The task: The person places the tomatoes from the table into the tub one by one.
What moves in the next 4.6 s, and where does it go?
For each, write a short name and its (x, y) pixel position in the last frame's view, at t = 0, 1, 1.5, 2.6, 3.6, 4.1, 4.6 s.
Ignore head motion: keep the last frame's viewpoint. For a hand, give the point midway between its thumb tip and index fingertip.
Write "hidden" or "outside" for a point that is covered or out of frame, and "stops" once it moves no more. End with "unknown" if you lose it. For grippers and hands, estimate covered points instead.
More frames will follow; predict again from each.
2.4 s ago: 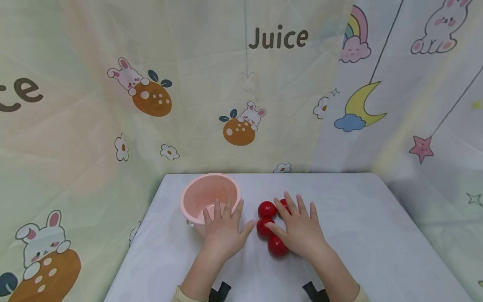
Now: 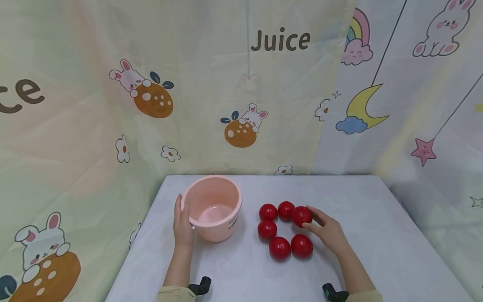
red tomato: (302, 216) (280, 184) (254, 180) (209, 188) (211, 207) (206, 222) (206, 222)
right hand: (307, 215) (286, 182) (259, 177) (212, 185) (211, 205) (210, 201) (208, 196)

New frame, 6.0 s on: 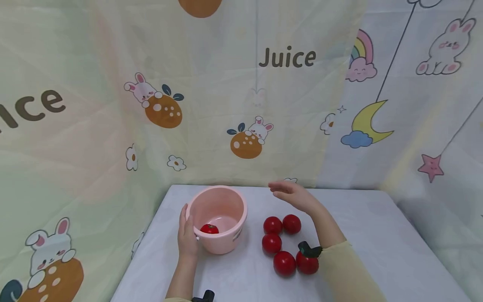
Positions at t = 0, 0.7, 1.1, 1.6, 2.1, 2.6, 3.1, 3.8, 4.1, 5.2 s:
red tomato: (307, 263) (307, 263) (307, 263) (307, 263) (308, 261) (308, 261) (310, 253) (308, 226) (304, 217) (263, 200)
right hand: (272, 190) (296, 210) (304, 235) (308, 255) (308, 258) (309, 258) (311, 251) (311, 224) (306, 215) (264, 197)

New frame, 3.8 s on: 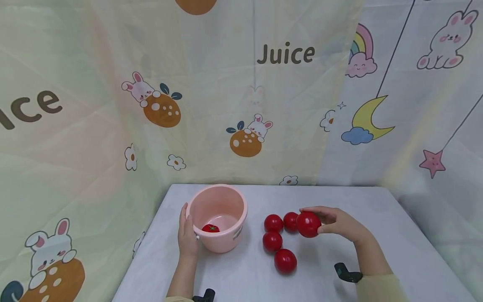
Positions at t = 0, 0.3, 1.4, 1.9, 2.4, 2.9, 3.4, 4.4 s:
red tomato: (308, 224) (304, 215) (263, 198) (249, 193) (234, 190) (219, 189) (213, 196) (211, 205)
right hand: (311, 222) (306, 213) (264, 195) (250, 191) (235, 187) (220, 186) (213, 192) (210, 204)

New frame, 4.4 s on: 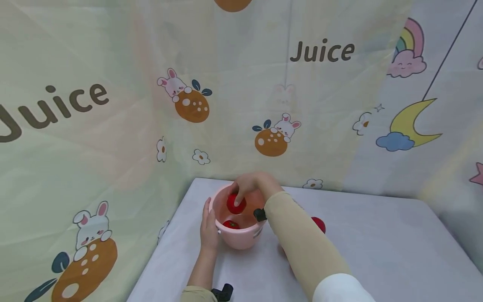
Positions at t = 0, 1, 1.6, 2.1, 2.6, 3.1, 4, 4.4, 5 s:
red tomato: (236, 203) (250, 217) stops
right hand: (233, 201) (232, 204) (232, 192) (252, 185) (272, 182) (296, 190) (313, 220) stops

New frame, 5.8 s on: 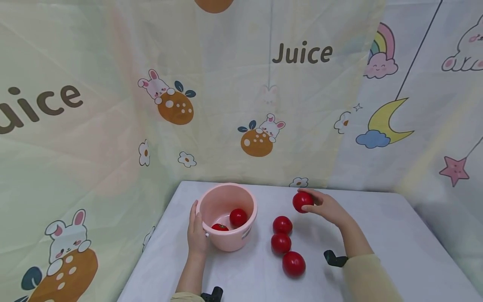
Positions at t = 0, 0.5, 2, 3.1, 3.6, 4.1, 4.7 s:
red tomato: (303, 201) (303, 183) (256, 182) (230, 189) (224, 197) (223, 203) (226, 208)
right hand: (303, 200) (303, 181) (254, 181) (227, 189) (221, 198) (221, 207) (223, 210)

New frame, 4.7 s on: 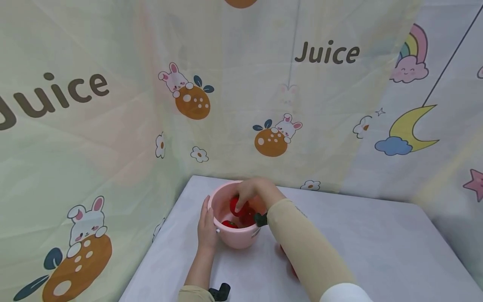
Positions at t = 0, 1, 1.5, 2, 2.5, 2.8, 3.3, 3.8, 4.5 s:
right hand: (235, 208) (235, 187) (263, 178) (280, 186) (289, 207) (292, 217) (293, 224) stops

